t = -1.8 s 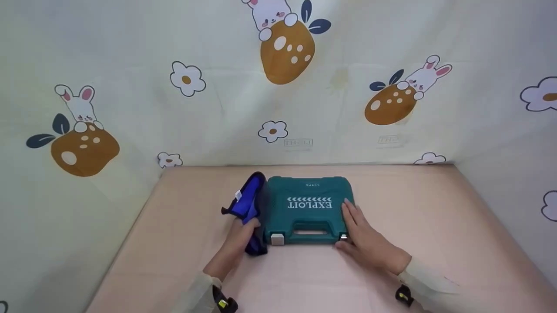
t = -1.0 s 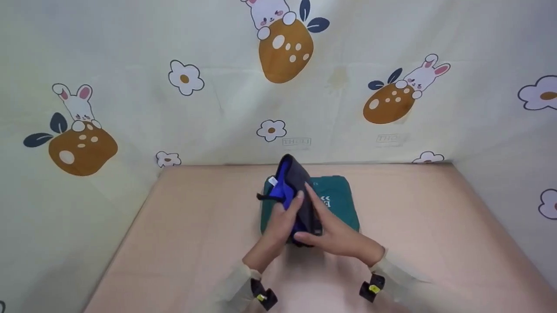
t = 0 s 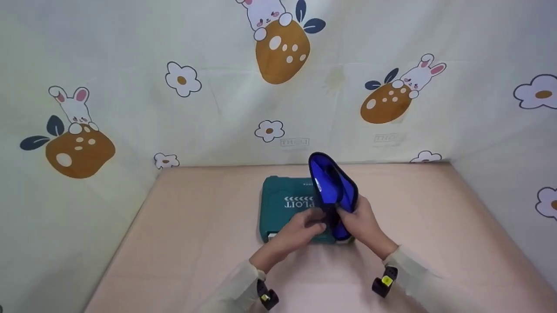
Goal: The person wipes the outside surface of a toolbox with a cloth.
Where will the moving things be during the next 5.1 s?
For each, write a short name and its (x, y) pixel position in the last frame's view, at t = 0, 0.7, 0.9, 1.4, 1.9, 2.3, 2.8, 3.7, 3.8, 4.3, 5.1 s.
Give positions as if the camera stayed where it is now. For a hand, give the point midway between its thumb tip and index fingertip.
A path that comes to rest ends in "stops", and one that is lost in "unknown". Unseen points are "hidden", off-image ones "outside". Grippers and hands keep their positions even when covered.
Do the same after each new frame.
teal plastic toolbox: (307, 210) (307, 209) (307, 209) (305, 212) (307, 209) (309, 199) (305, 216) (306, 227) (305, 227) (306, 226) (309, 220)
folded grey and blue cloth: (333, 193) (361, 191) (367, 192) (383, 190) (389, 188) (386, 193) (384, 201) (376, 206) (376, 205) (368, 196) (300, 177)
left hand: (323, 219) (318, 244) (316, 246) (311, 239) (314, 189) (319, 176) (307, 184) (306, 190) (303, 190) (278, 231) (281, 231)
right hand: (333, 205) (361, 202) (367, 201) (383, 201) (389, 199) (386, 204) (384, 212) (377, 216) (375, 214) (368, 202) (311, 177)

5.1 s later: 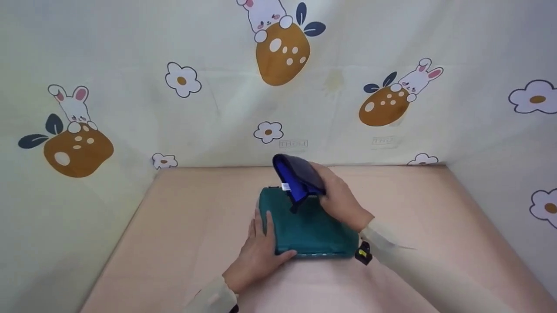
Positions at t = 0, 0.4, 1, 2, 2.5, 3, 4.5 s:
folded grey and blue cloth: (298, 178) (276, 191) (276, 199) (284, 196) (295, 195) (308, 195) (326, 195)
right hand: (310, 179) (283, 188) (272, 205) (281, 201) (294, 201) (306, 198) (331, 195)

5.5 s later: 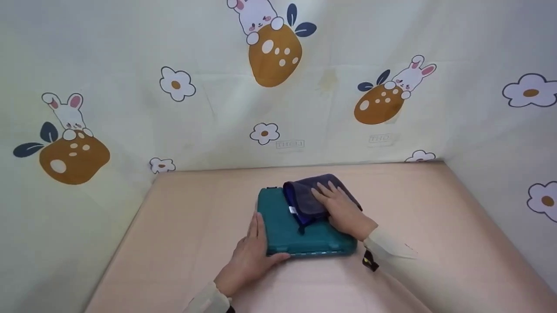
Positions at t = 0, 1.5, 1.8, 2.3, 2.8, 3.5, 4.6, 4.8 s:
folded grey and blue cloth: (319, 199) (283, 206) (281, 213) (279, 224) (281, 228) (295, 233) (325, 228) (334, 226)
right hand: (317, 203) (282, 213) (281, 219) (281, 232) (283, 237) (297, 239) (327, 234) (336, 230)

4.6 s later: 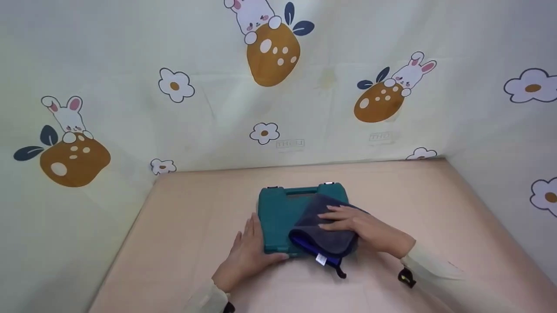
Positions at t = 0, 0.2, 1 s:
folded grey and blue cloth: (326, 227) (335, 225) (347, 213)
right hand: (328, 234) (337, 229) (360, 216)

